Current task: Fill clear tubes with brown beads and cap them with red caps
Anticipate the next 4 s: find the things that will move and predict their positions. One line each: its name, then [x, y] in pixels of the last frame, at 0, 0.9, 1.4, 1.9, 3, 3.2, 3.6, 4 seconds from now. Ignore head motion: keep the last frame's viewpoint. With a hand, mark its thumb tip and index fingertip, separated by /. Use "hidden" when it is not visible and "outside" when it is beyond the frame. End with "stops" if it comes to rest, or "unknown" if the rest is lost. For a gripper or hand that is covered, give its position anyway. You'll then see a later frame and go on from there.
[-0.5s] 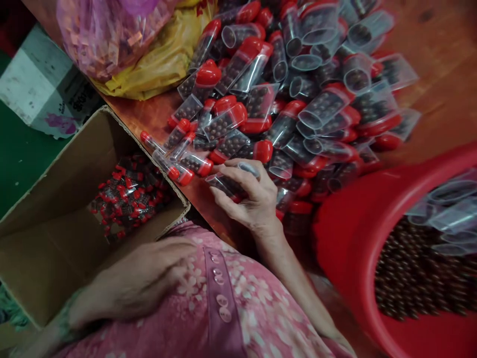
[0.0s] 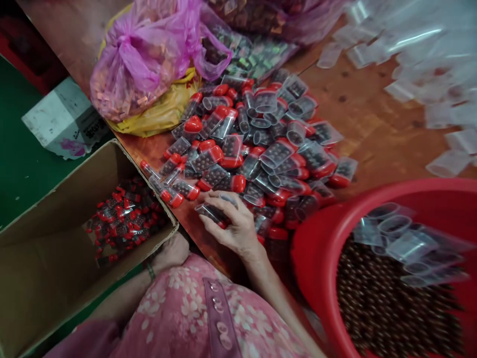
red-capped tube of beads: [213, 213] [231, 202] [231, 202] hidden hidden hidden hidden hidden
bunch of red-capped bead tubes: hidden [196, 164] [196, 164] [193, 164] [114, 188] [120, 197] hidden hidden
right hand: [205, 215]/[204, 203] [216, 236]/[256, 213] [208, 214]/[260, 186] [194, 192]/[212, 158] [125, 219]/[98, 204] [133, 227]/[111, 210] [197, 227]/[208, 197] [177, 207]/[182, 181]

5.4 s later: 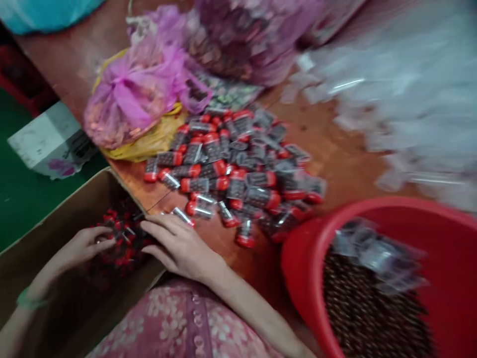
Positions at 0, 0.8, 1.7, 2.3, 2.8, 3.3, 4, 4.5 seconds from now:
bunch of red-capped bead tubes: [209, 184] [222, 172] [217, 172] [149, 216] hidden hidden hidden hidden
bunch of red-capped bead tubes: hidden hidden hidden hidden [233, 129] [216, 147] [217, 152] [158, 175]
left hand: [119, 233]/[120, 229] [204, 202]/[200, 155] [204, 189]/[215, 156] [150, 224]/[148, 193] [124, 223]/[129, 208] [200, 182]/[177, 145] [230, 168]/[209, 142] [173, 200]/[145, 161]
right hand: [150, 248]/[144, 224] [214, 196]/[245, 164] [219, 182]/[227, 151] [154, 234]/[151, 183] [167, 196]/[162, 171] [223, 120]/[241, 114] [209, 142]/[213, 143] [135, 191]/[136, 171]

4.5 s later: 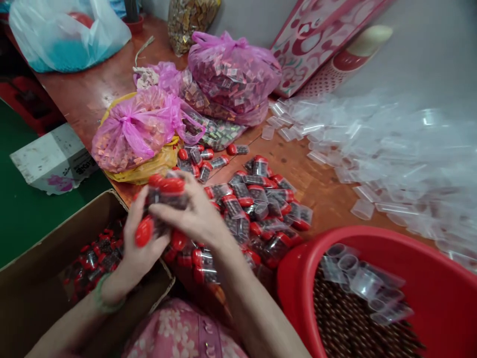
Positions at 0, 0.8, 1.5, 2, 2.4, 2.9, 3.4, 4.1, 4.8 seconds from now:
bunch of red-capped bead tubes: hidden [186, 176] [188, 180] [184, 184] [166, 195] [116, 254] hidden hidden hidden
bunch of red-capped bead tubes: hidden hidden hidden hidden [187, 158] [187, 158] [184, 165] [196, 179] [105, 232]
left hand: [172, 226]/[149, 189] [128, 232]/[122, 213] [186, 217]/[168, 174] [192, 202]/[172, 165] [173, 203]/[155, 171] [114, 261]/[111, 240] [192, 249]/[179, 192] [205, 239]/[201, 202] [203, 216]/[208, 189]
right hand: [139, 218]/[141, 199] [189, 161]/[192, 156] [188, 145]/[202, 147] [180, 163]/[176, 171] [168, 160]/[159, 176] [139, 205]/[138, 205] [171, 173]/[180, 158] [185, 191]/[189, 183] [95, 250]/[88, 249]

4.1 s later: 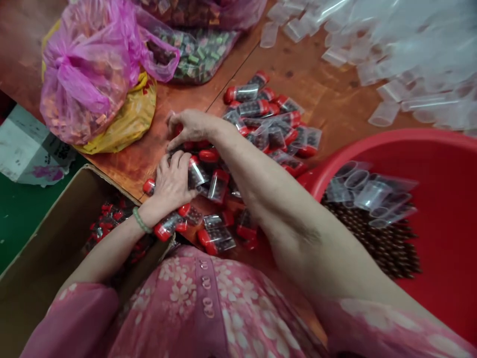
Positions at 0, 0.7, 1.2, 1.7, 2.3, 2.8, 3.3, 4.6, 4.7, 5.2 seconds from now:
bunch of red-capped bead tubes: [176, 129] [75, 217] hidden hidden hidden hidden hidden hidden hidden hidden
bunch of red-capped bead tubes: hidden [203, 193] [203, 193] [203, 193] [194, 184] [184, 166] [88, 239] hidden hidden hidden
bunch of red-capped bead tubes: hidden hidden hidden hidden hidden [164, 200] [164, 200] [174, 210] [177, 213] [172, 202]
bunch of red-capped bead tubes: hidden hidden hidden hidden hidden hidden [218, 179] [217, 174] [216, 175] [153, 251]
left hand: [200, 193]/[189, 156] [194, 171]/[193, 139] [187, 164]/[192, 132] [187, 162]/[197, 137] [182, 156]/[174, 144] [185, 151]/[182, 139] unknown
right hand: [168, 149]/[172, 137] [83, 235]/[76, 236] [71, 263]/[67, 283] [229, 260]/[255, 230] [193, 212]/[199, 188] [183, 192]/[178, 172] [110, 255]/[88, 251] [208, 183]/[209, 170] [212, 183]/[211, 172] [152, 255]/[138, 247]

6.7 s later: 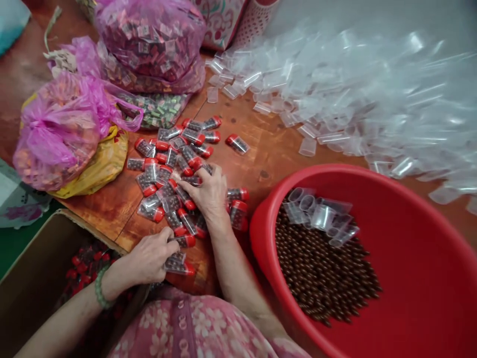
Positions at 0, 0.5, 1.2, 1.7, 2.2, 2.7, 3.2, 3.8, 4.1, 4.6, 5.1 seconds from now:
bunch of red-capped bead tubes: [177, 259] [71, 291] hidden hidden hidden hidden hidden hidden hidden hidden hidden
bunch of red-capped bead tubes: [190, 180] [119, 242] hidden hidden hidden hidden hidden hidden hidden hidden hidden
bunch of red-capped bead tubes: hidden [178, 214] [178, 214] [178, 212] [176, 211] [77, 282] [108, 279] hidden hidden hidden hidden
bunch of red-capped bead tubes: hidden [184, 151] [184, 151] [184, 151] [184, 151] [184, 151] [184, 151] [184, 151] [164, 155] [169, 155] [118, 175]
left hand: [164, 261]/[176, 256] [85, 291]/[89, 283] [156, 251]/[140, 193] [183, 236]/[176, 200] [183, 226]/[178, 196] [103, 291]/[75, 270] [102, 252]/[93, 230] [140, 192]/[123, 167] [171, 184]/[138, 152] [183, 172]/[161, 146] [153, 198]/[116, 162]
right hand: [180, 180]/[192, 177] [112, 267]/[118, 251] [195, 205]/[214, 188] [174, 210]/[187, 191] [175, 207]/[181, 189] [64, 319]/[74, 252] [152, 200]/[154, 181] [205, 110]/[213, 106] [168, 129]/[174, 122] [164, 143]/[166, 151] [123, 162]/[125, 168]

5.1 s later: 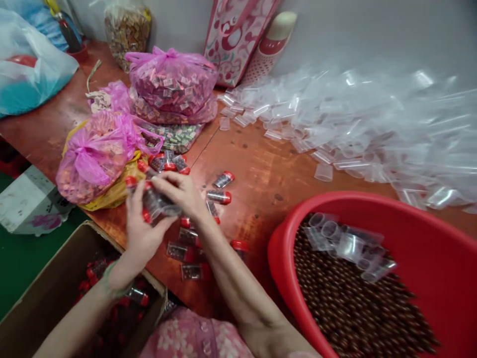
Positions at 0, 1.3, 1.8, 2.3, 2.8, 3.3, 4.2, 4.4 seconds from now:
bunch of red-capped bead tubes: [168, 163] [165, 157] [167, 174] [154, 206] [100, 298] hidden hidden hidden
bunch of red-capped bead tubes: [195, 249] [195, 249] [195, 249] [195, 249] [195, 249] [203, 245] [199, 230] [151, 257]
left hand: [173, 215]/[144, 183] [161, 167]/[164, 152] [161, 181]/[166, 163] [145, 213]/[152, 194] [102, 299]/[105, 270] [189, 280]/[189, 214] [200, 247]/[204, 214] [148, 276]/[151, 230]
right hand: [152, 183]/[150, 188] [173, 160]/[170, 147] [174, 173]/[168, 163] [151, 215]/[148, 194] [111, 313]/[104, 279] [201, 293]/[225, 242] [182, 256]/[189, 231] [137, 296]/[139, 258]

